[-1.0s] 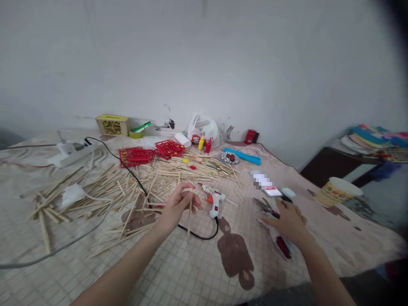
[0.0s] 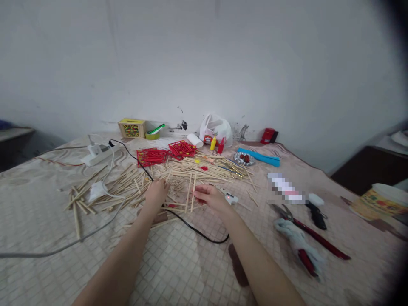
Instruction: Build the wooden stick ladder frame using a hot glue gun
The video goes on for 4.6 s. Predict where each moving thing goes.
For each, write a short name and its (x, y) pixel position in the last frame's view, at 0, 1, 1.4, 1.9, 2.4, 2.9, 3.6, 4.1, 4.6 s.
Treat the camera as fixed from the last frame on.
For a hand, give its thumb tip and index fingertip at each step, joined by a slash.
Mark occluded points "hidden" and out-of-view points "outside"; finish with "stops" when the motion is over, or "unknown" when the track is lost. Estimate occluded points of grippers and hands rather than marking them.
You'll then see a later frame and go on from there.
short wooden stick: (193, 193) (177, 191) (177, 191) (176, 190) (173, 191) stops
wooden stick ladder frame: (176, 192) (185, 186) (186, 186) (184, 186) (183, 186) stops
left hand: (169, 185)/(168, 188) (171, 180)/(173, 180) (172, 181)/(174, 180) (172, 181)/(173, 179) (169, 182)/(171, 181) (169, 179)/(169, 184) (176, 178)/(177, 181) stops
right hand: (192, 194)/(192, 194) (175, 193)/(175, 194) (175, 192)/(174, 193) (175, 192)/(174, 195) (173, 195)/(171, 199) (173, 197)/(168, 198) stops

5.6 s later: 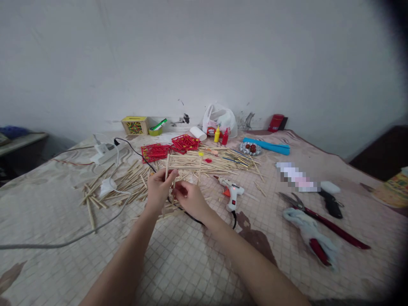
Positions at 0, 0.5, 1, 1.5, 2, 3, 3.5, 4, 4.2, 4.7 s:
short wooden stick: (173, 185) (173, 187) (173, 187) (173, 187) (173, 187) (173, 186) (172, 186) (185, 174) (185, 177) (185, 181)
wooden stick ladder frame: (182, 181) (182, 182) (182, 181) (182, 182) (182, 182) (181, 181) (181, 184) (195, 176) (195, 177) (194, 180)
left hand: (176, 172)/(177, 174) (175, 172)/(177, 175) (176, 172)/(177, 175) (176, 171)/(177, 175) (176, 171)/(177, 176) (172, 170)/(176, 175) (170, 169)/(177, 173) (177, 176)/(184, 177) (182, 178)/(185, 185) (186, 180)/(185, 188)
right hand: (175, 191)/(172, 193) (172, 208)/(171, 203) (173, 207)/(171, 205) (174, 209)/(171, 205) (173, 208)/(171, 206) (171, 208)/(169, 207) (195, 181)/(195, 188) (209, 174)/(209, 183) stops

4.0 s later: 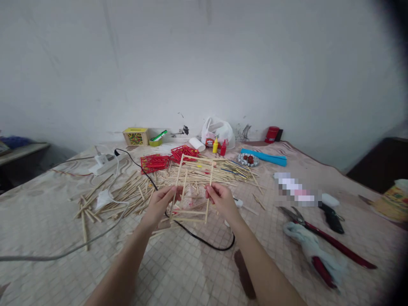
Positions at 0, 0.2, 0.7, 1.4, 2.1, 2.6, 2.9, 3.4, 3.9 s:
short wooden stick: (184, 187) (183, 190) (183, 193) (182, 194) (176, 190) (165, 189) (162, 188) (187, 199) (193, 201)
wooden stick ladder frame: (193, 189) (193, 190) (192, 192) (192, 193) (184, 189) (179, 186) (173, 184) (198, 199) (202, 200)
white hot glue gun: (237, 203) (237, 203) (237, 203) (237, 203) (237, 203) (232, 208) (256, 193) (265, 168) (238, 180)
left hand: (176, 188)/(182, 190) (180, 191)/(183, 198) (184, 193)/(183, 201) (182, 191)/(183, 200) (172, 188)/(173, 192) (162, 186)/(165, 190) (153, 184)/(159, 188) (180, 192)/(183, 198) (185, 193)/(188, 201)
right hand: (208, 186)/(207, 195) (207, 187)/(207, 196) (206, 188)/(206, 198) (206, 189)/(204, 197) (226, 189)/(227, 204) (231, 209)/(238, 220) (250, 199)/(246, 200) (253, 169)/(254, 171) (223, 195)/(224, 190)

